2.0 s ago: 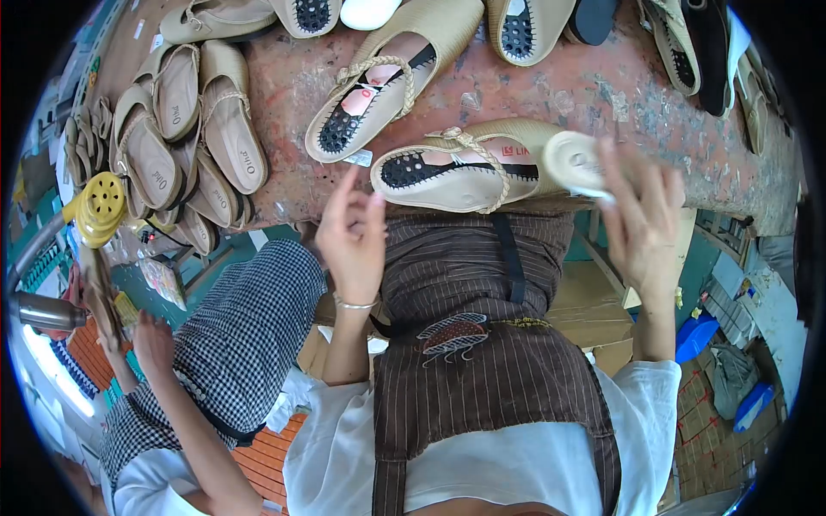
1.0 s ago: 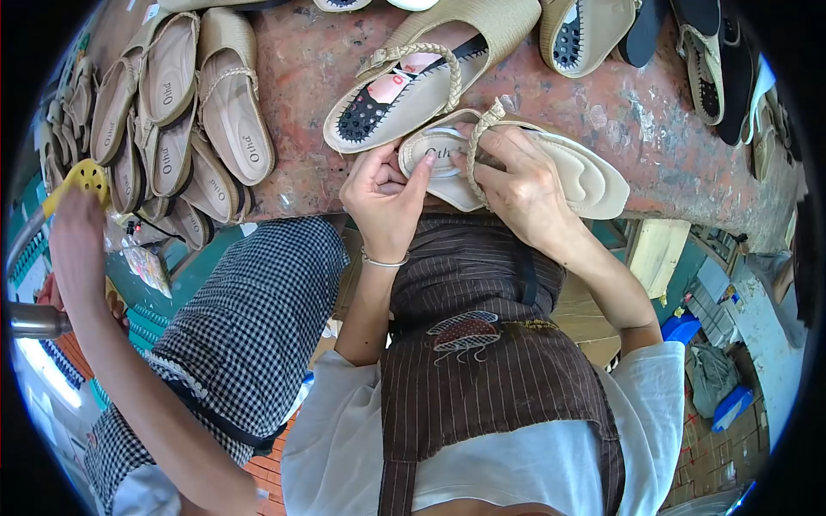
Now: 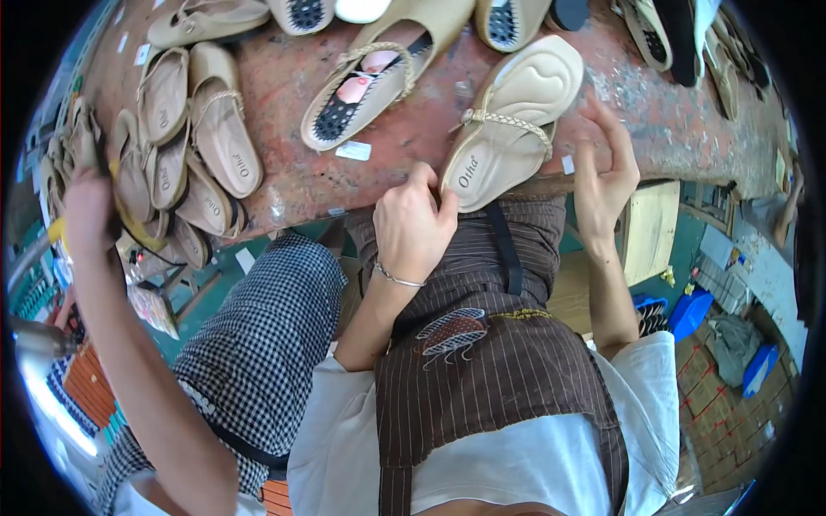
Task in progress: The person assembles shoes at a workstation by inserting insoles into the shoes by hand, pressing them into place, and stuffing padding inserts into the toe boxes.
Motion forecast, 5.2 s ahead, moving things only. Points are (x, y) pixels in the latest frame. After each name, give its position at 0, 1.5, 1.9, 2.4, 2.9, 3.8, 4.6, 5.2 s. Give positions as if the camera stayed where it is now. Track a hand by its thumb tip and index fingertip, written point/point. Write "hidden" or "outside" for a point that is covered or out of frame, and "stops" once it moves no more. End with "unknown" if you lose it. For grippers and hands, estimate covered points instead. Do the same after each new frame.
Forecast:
beige mule shoe with braided strap: (506, 132) (527, 117) (526, 118) (524, 111) (530, 109) (532, 114) (531, 110) (473, 162)
beige Otha insole with white underside: (510, 126) (529, 115) (528, 116) (541, 123) (527, 122) (537, 113) (495, 135) (458, 155)
left hand: (445, 180)/(431, 186) (512, 134)/(485, 113) (497, 110)/(483, 111) (527, 211)/(524, 165) (518, 216)/(519, 175) (522, 217)/(522, 173) (517, 212)/(522, 171) (379, 164)/(385, 151)
right hand: (570, 145)/(573, 106) (525, 147)/(566, 108) (534, 115)/(564, 120) (562, 129)/(578, 89) (531, 127)/(536, 84) (518, 168)/(520, 111) (526, 103)/(530, 108) (484, 233)/(484, 170)

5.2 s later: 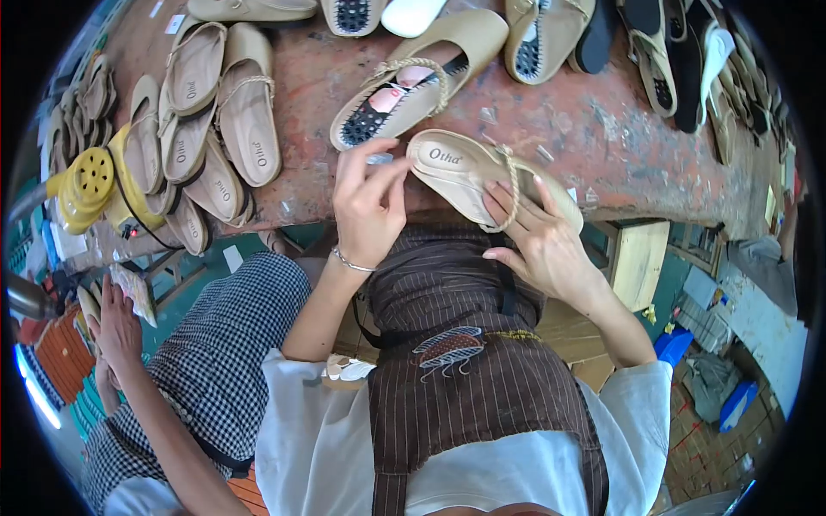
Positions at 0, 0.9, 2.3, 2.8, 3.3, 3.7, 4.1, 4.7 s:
beige Otha insole with white underside: (714, 62) (714, 62) (714, 62) (714, 62) (714, 62) (714, 62) (715, 55) (725, 199)
left hand: (404, 175)/(413, 163) (416, 147)/(415, 140) unknown
right hand: (495, 254)/(501, 194) (481, 204)/(454, 167) (541, 163)/(548, 128) (524, 179)/(532, 149) (525, 176)/(538, 134) (553, 153)/(556, 125) (699, 72)/(721, 79) (730, 216)/(727, 191)

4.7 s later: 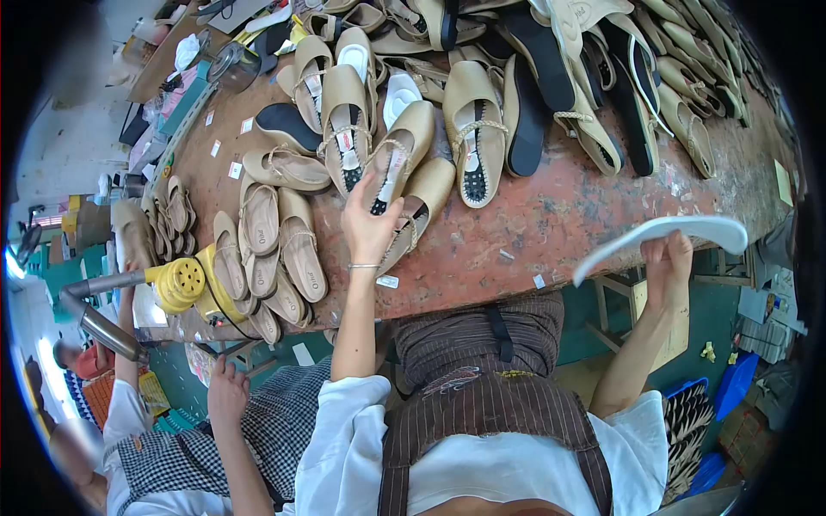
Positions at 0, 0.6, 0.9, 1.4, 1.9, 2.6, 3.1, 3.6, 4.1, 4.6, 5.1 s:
beige mule shoe with braided strap: (398, 157) (355, 197) (356, 189) (489, 277) (484, 282) (472, 285) (462, 284) (462, 284) (463, 282) (469, 281) (473, 281)
beige Otha insole with white underside: (665, 232) (588, 240) (593, 247) (614, 263) (583, 264) (514, 288) (466, 282) (465, 281) (468, 281) (476, 282) (478, 281)
left hand: (399, 202)/(371, 177) (328, 260)/(376, 229) (332, 259)/(371, 224) (444, 309)/(439, 269) (421, 301)/(407, 285) (421, 298)/(405, 277) (429, 294)/(408, 272) (422, 292)/(409, 273) (415, 286)/(410, 273) (427, 293)/(414, 275) (417, 284)/(413, 277)
right hand: (677, 245)/(668, 222) (614, 223)/(588, 200) (621, 229)/(594, 204) (643, 244)/(617, 218) (612, 239)/(580, 221) (516, 302)/(502, 288) (461, 296)/(449, 284) (458, 296)/(444, 283) (467, 299)/(452, 286) stops

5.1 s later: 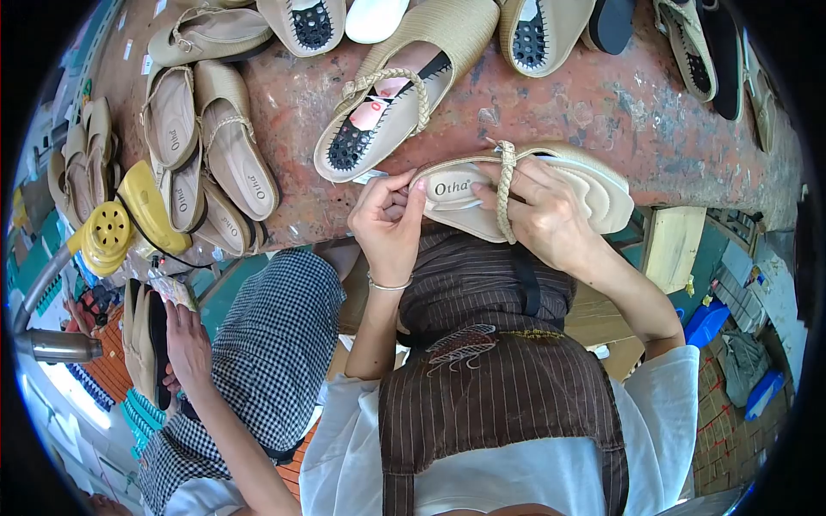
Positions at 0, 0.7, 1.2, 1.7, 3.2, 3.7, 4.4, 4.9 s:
beige mule shoe with braided strap: (516, 191) (514, 190) (519, 192) (547, 166) (557, 160) (556, 135) stops
beige Otha insole with white underside: (523, 191) (520, 192) (524, 191) (553, 156) (561, 154) (553, 159) (563, 134) (525, 152)
left hand: (420, 183)/(412, 172) (417, 181)/(414, 179) (416, 178)/(414, 180) (519, 197)/(484, 175) (535, 215)/(522, 186) (537, 229)/(539, 185) (530, 243)/(535, 205) (525, 242)/(534, 208)
right hand: (502, 210)/(485, 186) (491, 220)/(443, 203) (534, 222)/(506, 194) (536, 228)/(608, 157) (571, 156)/(643, 99) (546, 199)/(554, 176) (540, 186)/(555, 127) (545, 152)/(551, 117)

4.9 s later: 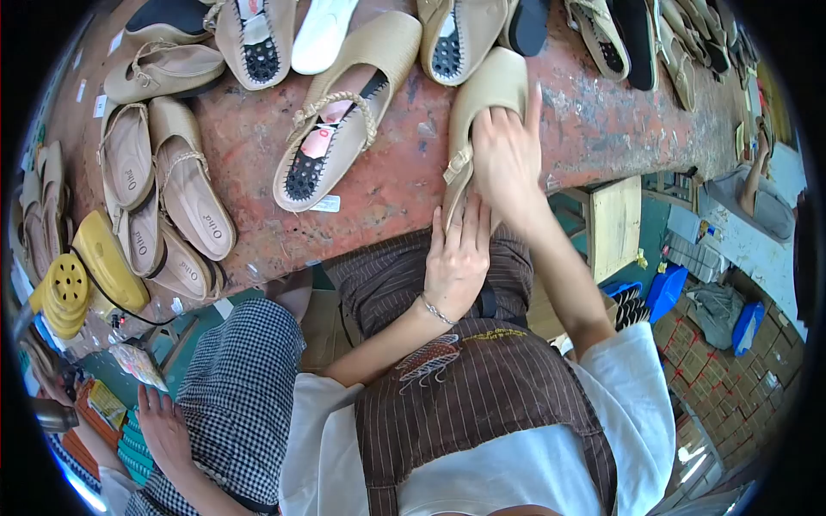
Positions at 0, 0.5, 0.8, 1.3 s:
beige mule shoe with braided strap: (485, 135) (482, 146) (429, 199) (410, 195)
beige Otha insole with white underside: (464, 156) (430, 181) (408, 198) (387, 195)
left hand: (477, 241)/(479, 208) (466, 239)/(475, 206) (336, 220)/(331, 200) (321, 197)/(307, 167)
right hand: (481, 154)/(482, 122) (481, 138)/(483, 119) (453, 260)/(438, 199) (439, 229)/(383, 196)

